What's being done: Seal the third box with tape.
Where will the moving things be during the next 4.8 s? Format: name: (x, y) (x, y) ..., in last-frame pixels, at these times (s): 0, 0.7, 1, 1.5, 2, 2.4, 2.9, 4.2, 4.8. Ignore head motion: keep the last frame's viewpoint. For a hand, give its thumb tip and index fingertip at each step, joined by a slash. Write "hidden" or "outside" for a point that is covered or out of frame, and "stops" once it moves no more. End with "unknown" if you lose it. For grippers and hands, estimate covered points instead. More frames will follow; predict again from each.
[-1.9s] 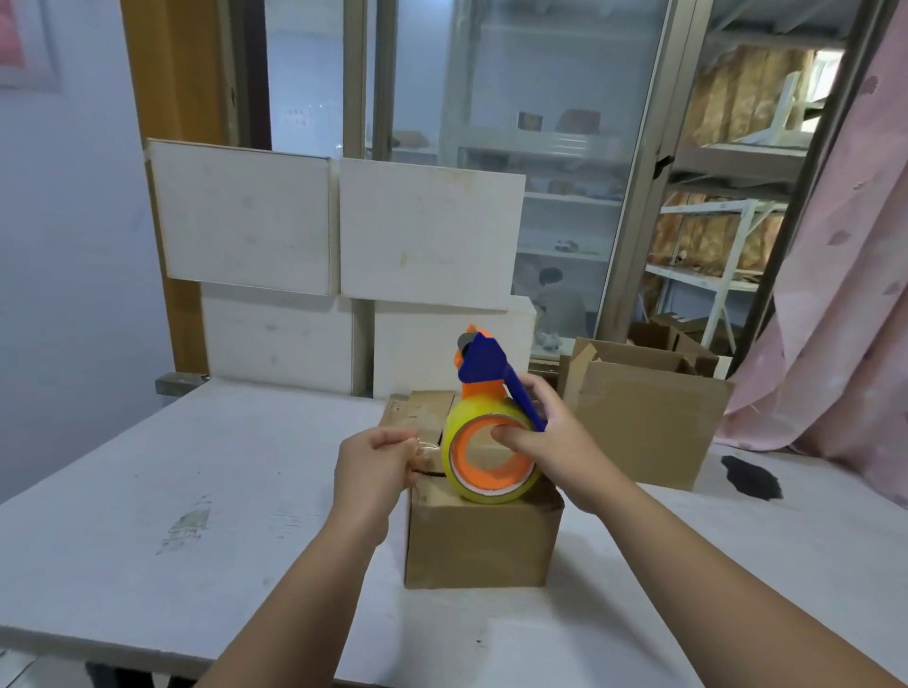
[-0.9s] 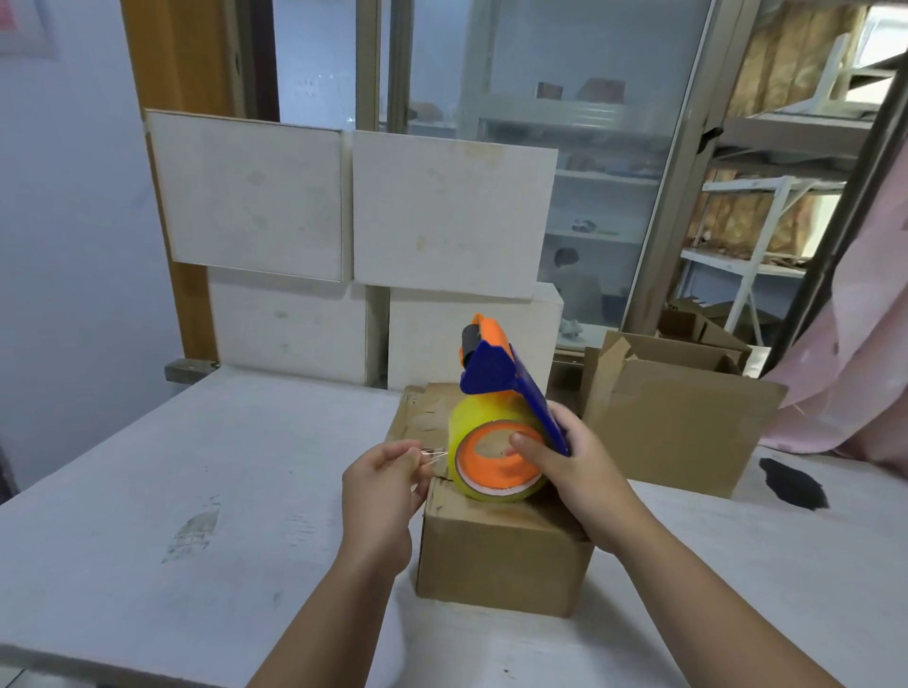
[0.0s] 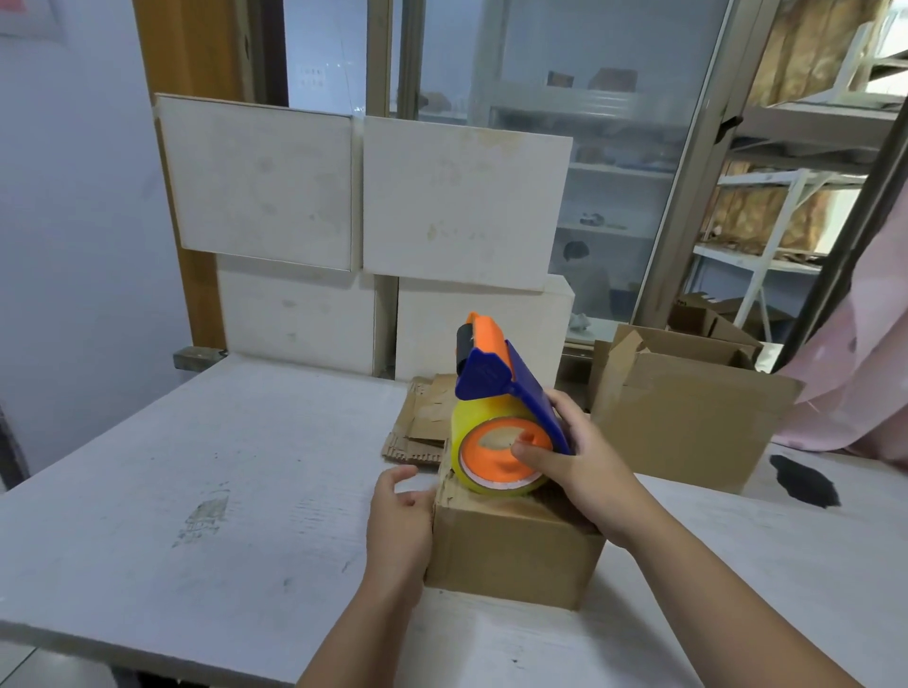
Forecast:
blue and orange tape dispenser with yellow tape roll: (498, 414) (501, 411) (503, 408) (487, 412) (518, 424) (541, 416) (580, 431) (629, 438) (670, 468)
left hand: (427, 484)/(418, 463) (470, 476)/(468, 460) (480, 484)/(451, 426) (461, 485)/(467, 472) (464, 473)/(467, 428) (467, 475)/(470, 431) (477, 478)/(473, 432) (545, 484)/(519, 426) (546, 486)/(521, 430)
right hand: (508, 439)/(520, 390) (507, 440)/(520, 399) (506, 442)/(520, 405) (483, 433)/(484, 339) (528, 432)/(494, 354) (546, 430)/(565, 356) (582, 441)/(581, 365) (631, 451)/(654, 376) (672, 470)/(672, 394)

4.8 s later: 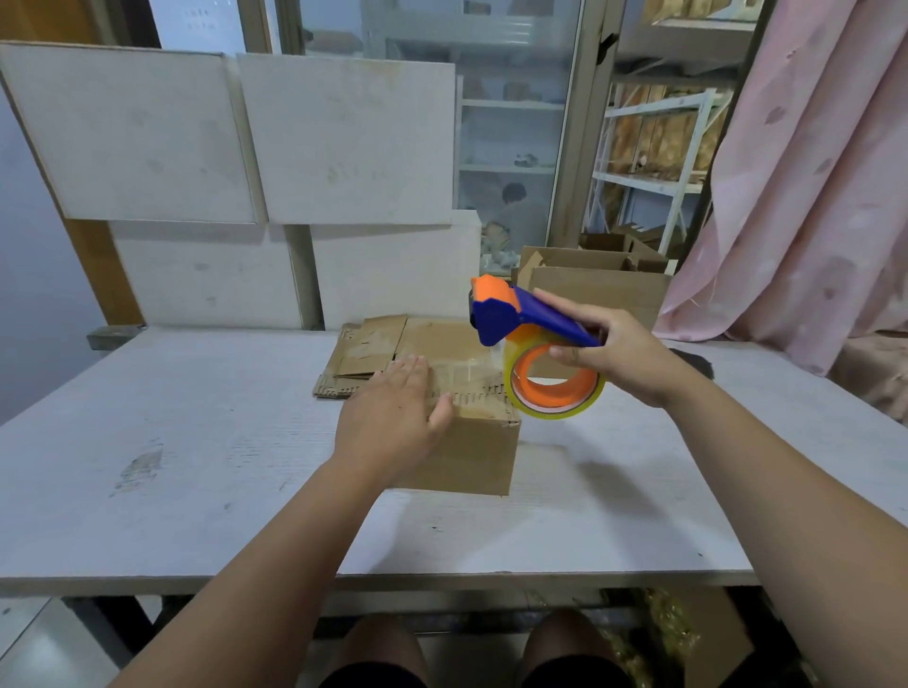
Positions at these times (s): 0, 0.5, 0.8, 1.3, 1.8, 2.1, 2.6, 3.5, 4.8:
blue and orange tape dispenser with yellow tape roll: (539, 349) (559, 367) (561, 393) (527, 399) (520, 386) (524, 408) (553, 428) (573, 435) (561, 384)
small closed cardboard box: (451, 433) (451, 433) (448, 434) (407, 435) (397, 433) (399, 433) (399, 433) (395, 432) (392, 437)
left hand: (445, 384)/(425, 343) (446, 386)/(425, 347) (445, 386)/(432, 353) (493, 404)/(471, 370) (486, 426)/(456, 370) (478, 420)/(460, 368) (478, 420)/(458, 372) (479, 415)/(459, 369) (513, 424)/(471, 398)
right hand: (542, 352)/(534, 287) (561, 376)/(559, 318) (556, 405)/(563, 348) (527, 407)/(535, 344) (510, 395)/(519, 316) (514, 416)/(515, 335) (543, 434)/(539, 353) (549, 440)/(533, 367) (484, 390)/(495, 379)

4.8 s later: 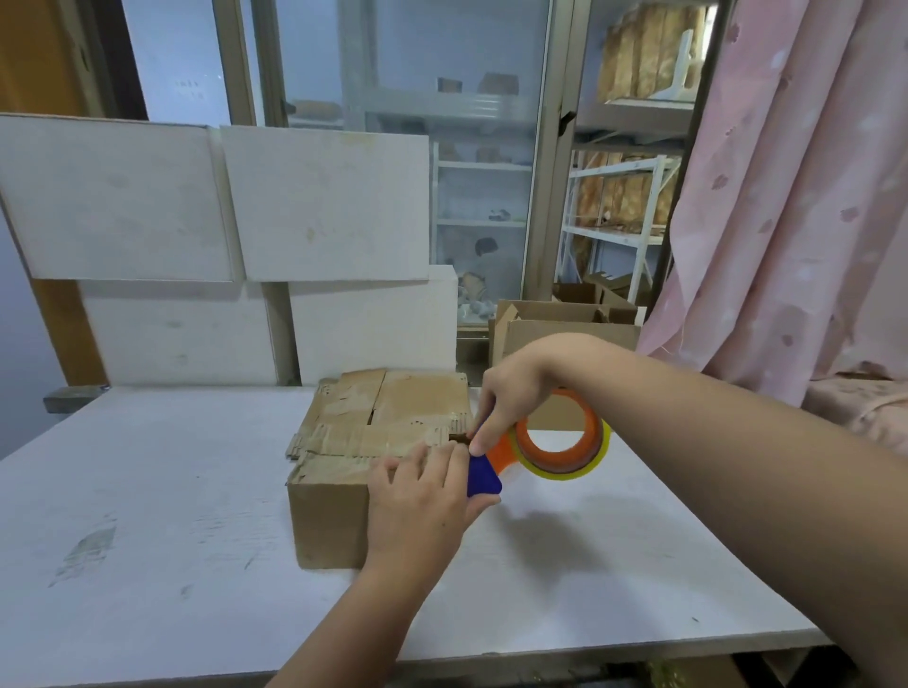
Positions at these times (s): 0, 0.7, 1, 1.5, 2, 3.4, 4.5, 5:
blue and orange tape dispenser with yellow tape roll: (539, 443) (568, 537) (567, 512) (561, 493) (554, 524) (559, 498) (569, 447) (532, 410)
small closed cardboard box: (369, 499) (368, 495) (369, 494) (367, 496) (367, 503) (418, 484) (415, 498) (415, 498)
left hand: (494, 483)/(451, 456) (474, 456)/(476, 444) (485, 482)/(466, 401) (450, 516)/(447, 501) (472, 464)/(449, 400) (434, 516)/(419, 456) (502, 405)/(516, 409) (439, 383)/(453, 393)
right hand: (463, 448)/(475, 435) (521, 479)/(537, 522) (532, 462)/(541, 505) (534, 461)/(554, 480) (461, 423)/(440, 415) (588, 504)/(586, 493) (567, 482)/(587, 435) (507, 448)/(538, 355)

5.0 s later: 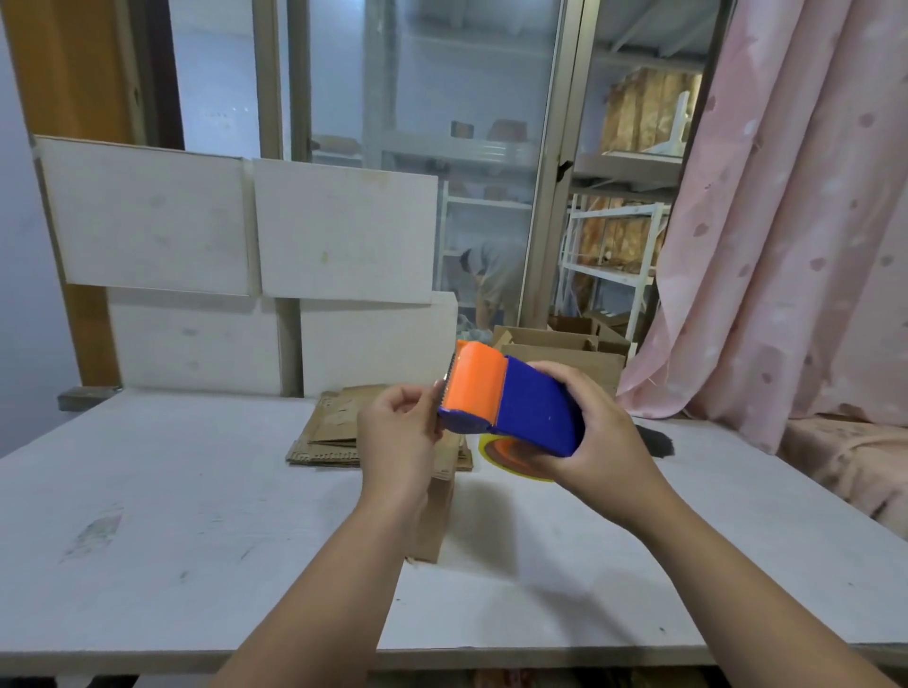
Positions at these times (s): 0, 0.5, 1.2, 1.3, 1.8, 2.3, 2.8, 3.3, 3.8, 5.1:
blue and orange tape dispenser with yellow tape roll: (511, 411) (505, 451) (508, 463) (507, 467) (504, 477) (489, 488) (479, 498) (474, 499) (478, 478) (515, 500)
small closed cardboard box: (427, 499) (427, 499) (427, 499) (427, 499) (427, 499) (427, 499) (427, 499) (395, 493) (385, 489) (385, 490)
left hand: (434, 392)/(446, 401) (400, 383)/(404, 414) (346, 425)/(351, 447) (347, 433)/(351, 457) (352, 430)/(350, 463) (353, 455)/(348, 480) (364, 465)/(354, 488) (350, 503)/(365, 461) (391, 485)/(382, 479) (387, 474)/(382, 474)
right hand: (490, 448)/(520, 367) (494, 479)/(514, 417) (509, 483)/(513, 415) (506, 484)/(511, 420) (506, 497)/(509, 436) (495, 505)/(497, 450) (474, 514)/(484, 459) (473, 511)/(481, 458) (484, 485)/(486, 443) (509, 499)/(503, 423)

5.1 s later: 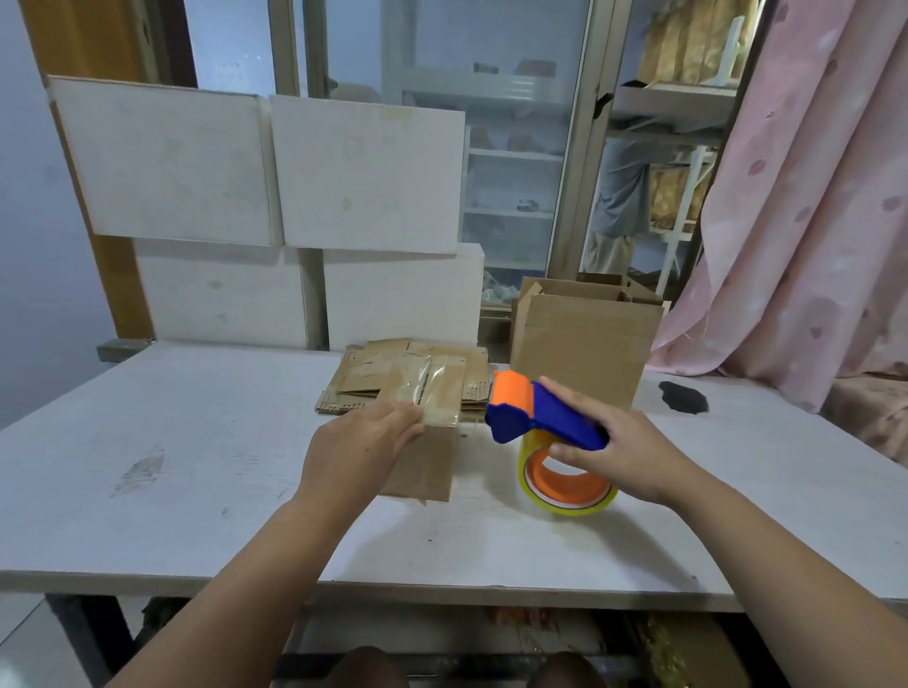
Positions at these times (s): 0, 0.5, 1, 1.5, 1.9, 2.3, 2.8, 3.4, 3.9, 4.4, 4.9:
blue and orange tape dispenser with yellow tape roll: (555, 443) (559, 463) (548, 440) (553, 421) (563, 485) (574, 478) (572, 462) stops
left hand: (417, 419)/(411, 420) (420, 419)/(419, 420) (431, 464)/(432, 409) (488, 454)/(487, 406) (492, 465)/(488, 405) (494, 421)/(466, 428) (464, 436)/(476, 405) (450, 425)/(480, 361) (385, 391)/(395, 390) (370, 423)/(390, 395) (369, 437)/(388, 391)
right hand: (541, 446)/(536, 371) (544, 467)/(538, 394) (523, 434)/(493, 386) (515, 415)/(494, 402) (541, 467)/(554, 483) (557, 466)/(553, 512) (562, 439)/(576, 467) (499, 404)/(472, 382) (483, 425)/(453, 414) (465, 428)/(443, 413) (456, 431)/(438, 416)

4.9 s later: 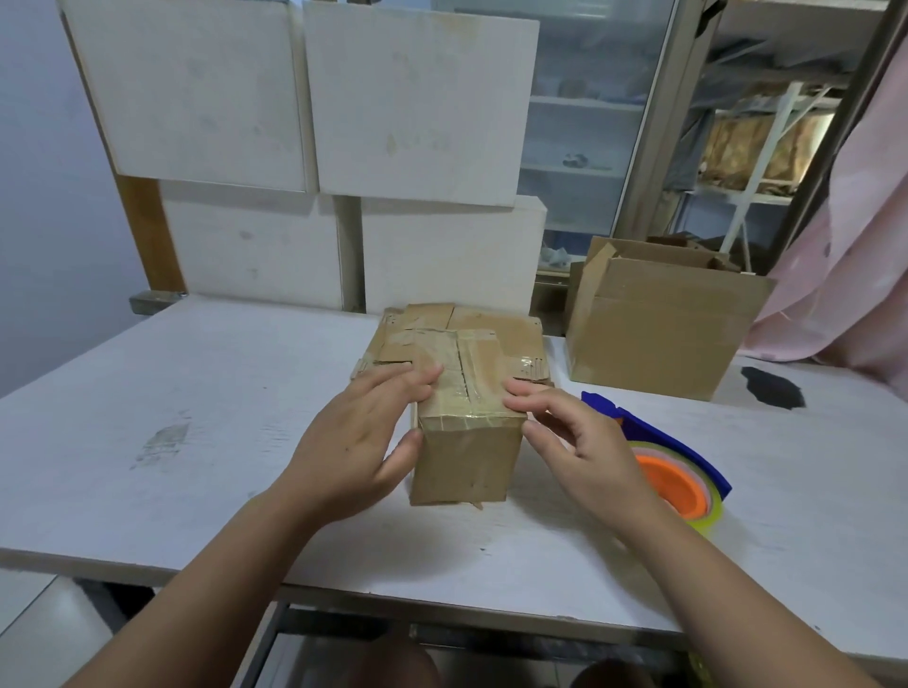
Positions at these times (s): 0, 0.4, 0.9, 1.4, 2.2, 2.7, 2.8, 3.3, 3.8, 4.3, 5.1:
small closed cardboard box: (465, 423) (463, 422) (461, 421) (457, 423) (460, 423) (459, 421) (459, 420) (459, 419) (459, 420) (468, 428) (451, 444)
left hand: (416, 425)/(438, 370) (426, 425)/(439, 386) (448, 420)/(450, 385) (465, 387)/(496, 379) (470, 413)/(478, 374) (436, 411)/(458, 380) (437, 405)/(457, 372) (446, 410)/(454, 385) (426, 413)/(448, 389) (442, 406)/(452, 370) (406, 417)/(422, 394)
right hand: (518, 423)/(499, 405) (506, 420)/(499, 402) (491, 425)/(498, 402) (493, 390)/(474, 384) (479, 422)/(479, 380) (487, 411)/(479, 386) (486, 409)/(478, 387) (466, 409)/(473, 401) (493, 416)/(480, 393) (471, 423)/(468, 392) (525, 439)/(501, 393)

